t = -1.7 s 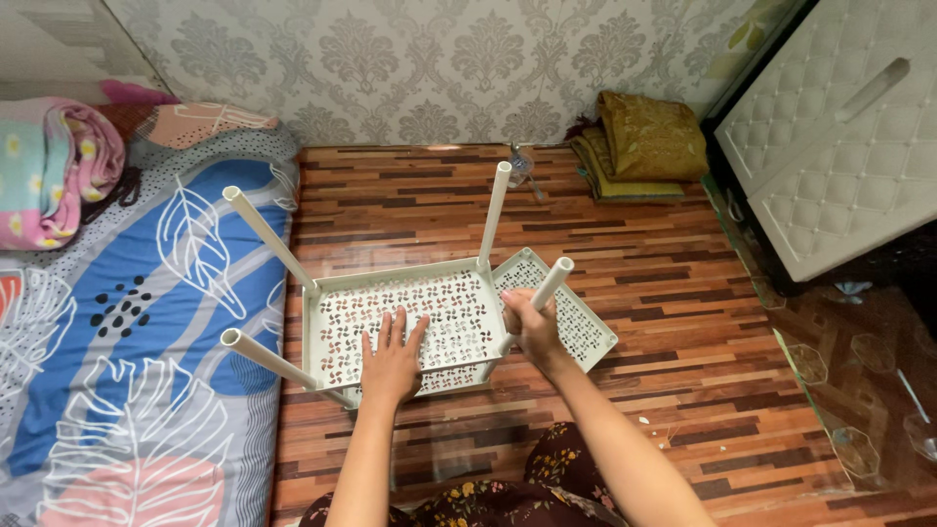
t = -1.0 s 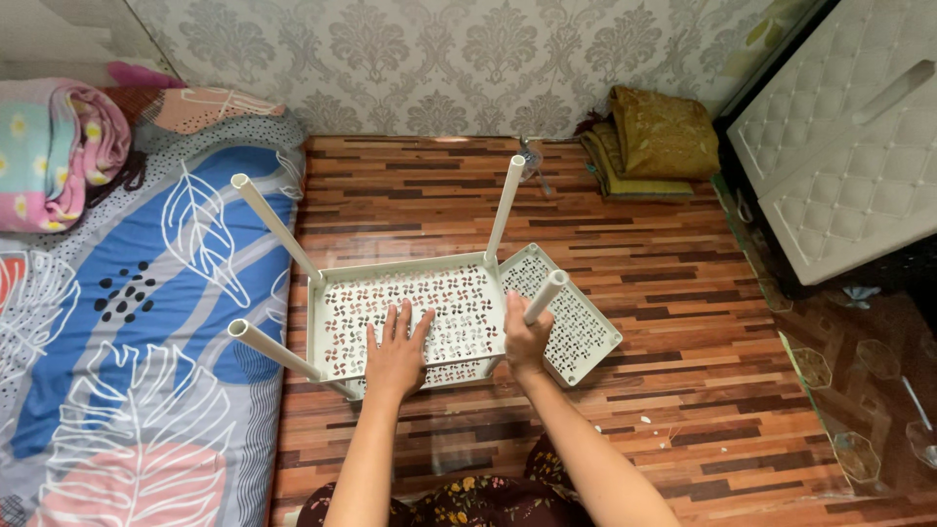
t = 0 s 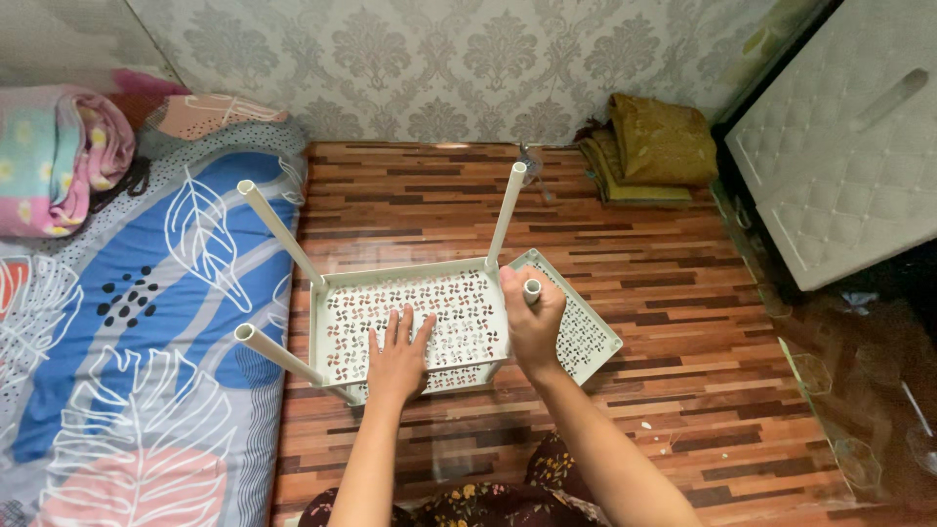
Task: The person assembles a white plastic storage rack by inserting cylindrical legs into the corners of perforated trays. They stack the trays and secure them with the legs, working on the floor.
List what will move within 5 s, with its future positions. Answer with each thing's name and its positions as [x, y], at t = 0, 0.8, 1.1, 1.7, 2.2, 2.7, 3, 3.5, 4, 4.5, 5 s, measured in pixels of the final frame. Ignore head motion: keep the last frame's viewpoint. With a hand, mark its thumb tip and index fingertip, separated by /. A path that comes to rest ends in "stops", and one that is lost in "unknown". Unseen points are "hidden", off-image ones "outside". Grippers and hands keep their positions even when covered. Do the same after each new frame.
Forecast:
right hand: [509, 276]/[517, 310] [527, 284]/[552, 314] [519, 294]/[523, 326] [503, 305]/[511, 338] [516, 280]/[523, 312] [529, 248]/[531, 290] [531, 263]/[543, 295] [510, 299]/[513, 329] [504, 307]/[509, 342] [508, 298]/[516, 327] [523, 262]/[526, 301]

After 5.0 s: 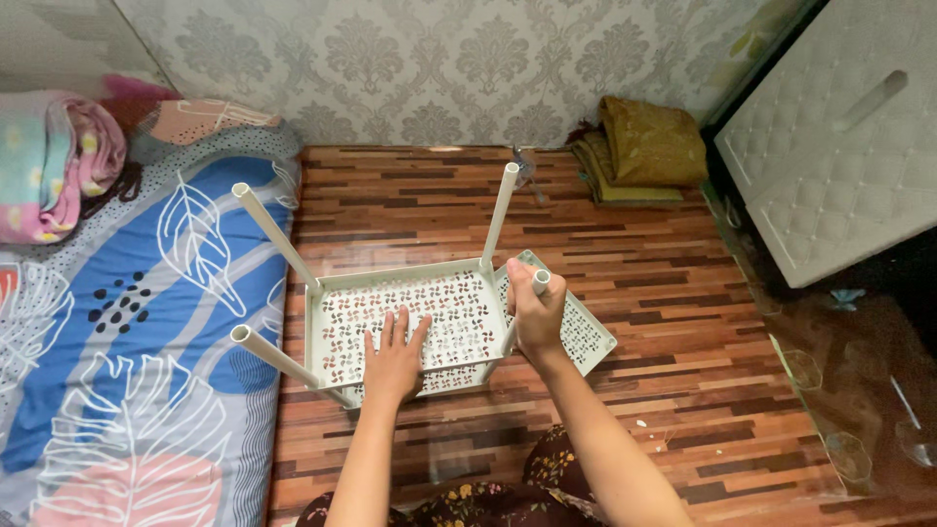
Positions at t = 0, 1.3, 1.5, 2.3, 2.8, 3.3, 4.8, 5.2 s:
white cylindrical leg: [524, 312] [525, 315] [524, 311] [529, 313] [531, 314] [534, 309] [528, 345] [528, 345]
left hand: [414, 356]/[427, 315] [411, 354]/[427, 315] [408, 357]/[428, 315] [407, 356]/[427, 314] [412, 353]/[428, 314] [413, 355]/[428, 316] [386, 373]/[404, 333] [400, 371]/[408, 334]
right hand: [515, 263]/[518, 302] [493, 318]/[503, 348] [492, 318]/[502, 345] [520, 262]/[529, 303] [507, 290]/[519, 320] [499, 306]/[511, 337] [586, 356]/[599, 356] [584, 375]/[594, 374]

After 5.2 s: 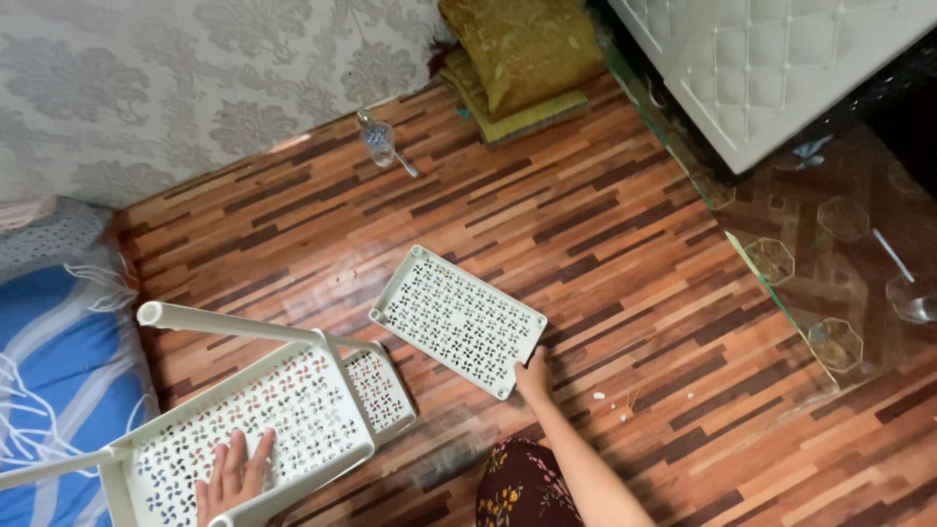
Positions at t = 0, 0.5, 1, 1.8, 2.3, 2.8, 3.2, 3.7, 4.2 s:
white perforated tray: [458, 321] [459, 309] [419, 228] [44, 444] outside outside outside outside outside
left hand: [278, 477]/[268, 434] [279, 502]/[268, 428] outside/[261, 466] outside outside outside outside outside outside
right hand: [516, 360]/[529, 352] [527, 337]/[538, 329] [531, 273]/[555, 242] [234, 377]/[238, 308] [202, 407]/[199, 345] [210, 404]/[207, 343] [212, 423]/[222, 356] [201, 486]/[222, 383] [215, 481]/[236, 392]

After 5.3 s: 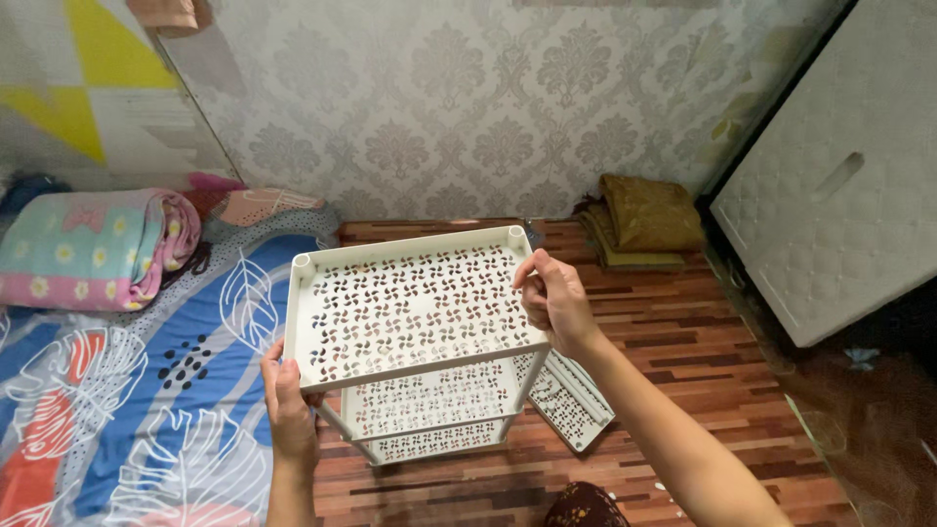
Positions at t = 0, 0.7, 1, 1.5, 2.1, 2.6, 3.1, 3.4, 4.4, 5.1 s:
white perforated tray: [419, 305] [423, 303] [436, 301] [445, 297] [443, 296] [445, 299] [441, 298] [430, 308] stops
left hand: [286, 361]/[295, 338] [286, 364]/[279, 330] [289, 364]/[300, 333] [322, 363]/[341, 353] [321, 360]/[343, 366] [320, 364]/[342, 366] [315, 365]/[337, 345] [294, 363]/[317, 341] [287, 386]/[317, 370] [300, 391]/[309, 374]
right hand: [538, 253]/[515, 286] [537, 255]/[529, 285] [423, 294]/[425, 326] [230, 289]/[242, 329] [230, 301]/[248, 339] [234, 304]/[252, 342] [365, 293]/[378, 321] [536, 247]/[538, 267] [557, 315]/[540, 335] [559, 312]/[537, 331]

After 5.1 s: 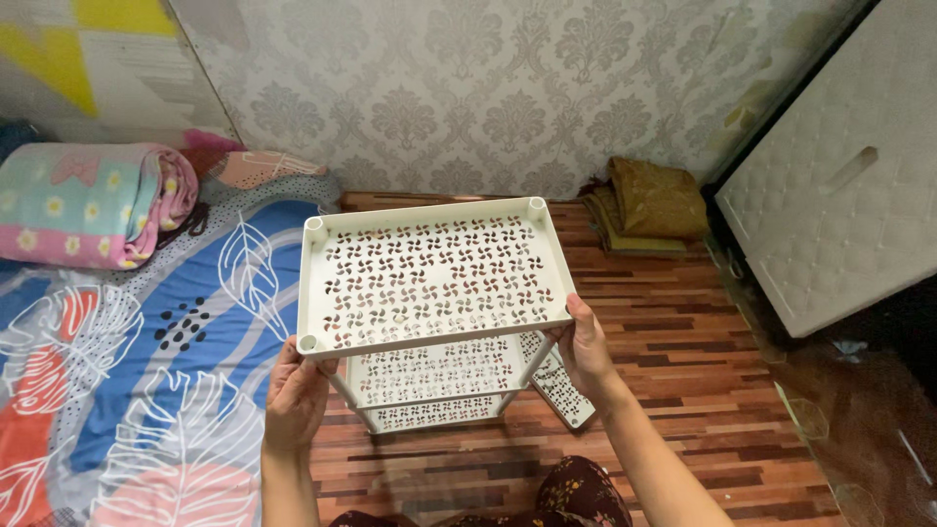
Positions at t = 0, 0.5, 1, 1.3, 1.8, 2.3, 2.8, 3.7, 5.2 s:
white plastic storage rack: [436, 373] [434, 375] [430, 373] [429, 374] [433, 379] [428, 400] stops
white cylindrical leg: [537, 359] [537, 359] [528, 389] [529, 406] [496, 426] [418, 434] [413, 434] [406, 436] [393, 442]
white perforated tray: [436, 275] [431, 280] [434, 277] [444, 279] [438, 277] [407, 278] stops
left hand: [307, 359]/[316, 341] [282, 365]/[311, 356] [284, 311]/[305, 304] [352, 299]/[304, 287] [401, 313]/[362, 275] [345, 290]/[340, 253] [372, 354]/[346, 286] stops
right hand: [574, 290]/[550, 309] [545, 202]/[528, 199] [563, 233]/[532, 239] [582, 255]/[552, 252] [567, 305]/[549, 275] [519, 346]/[511, 306] [514, 345]/[506, 309] [512, 354]/[497, 325] [499, 244]/[515, 298]

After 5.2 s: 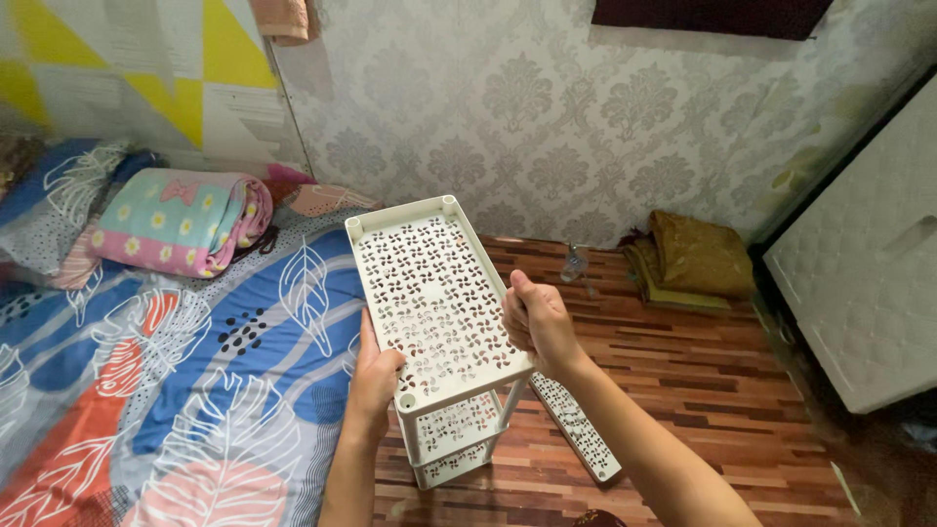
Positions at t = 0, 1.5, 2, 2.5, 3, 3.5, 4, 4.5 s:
white plastic storage rack: [454, 425] [456, 425] [456, 428] [450, 430] [455, 432] [441, 432] [413, 434] [393, 431]
white perforated tray: [435, 297] [432, 298] [436, 301] [432, 301] [435, 300] [438, 301] [427, 305] [417, 312]
left hand: [400, 356]/[385, 298] [402, 354]/[380, 306] [402, 356]/[379, 304] [402, 355]/[378, 298] [409, 391]/[385, 362] [375, 388]/[375, 352] [324, 365]/[344, 336] [304, 357]/[327, 330]
right hand: [523, 270]/[534, 320] [492, 290]/[509, 329] [493, 286]/[510, 327] [506, 288]/[518, 331] [502, 298]/[507, 286] [521, 300]/[514, 299] [527, 257]/[515, 257] [511, 221]/[486, 232]

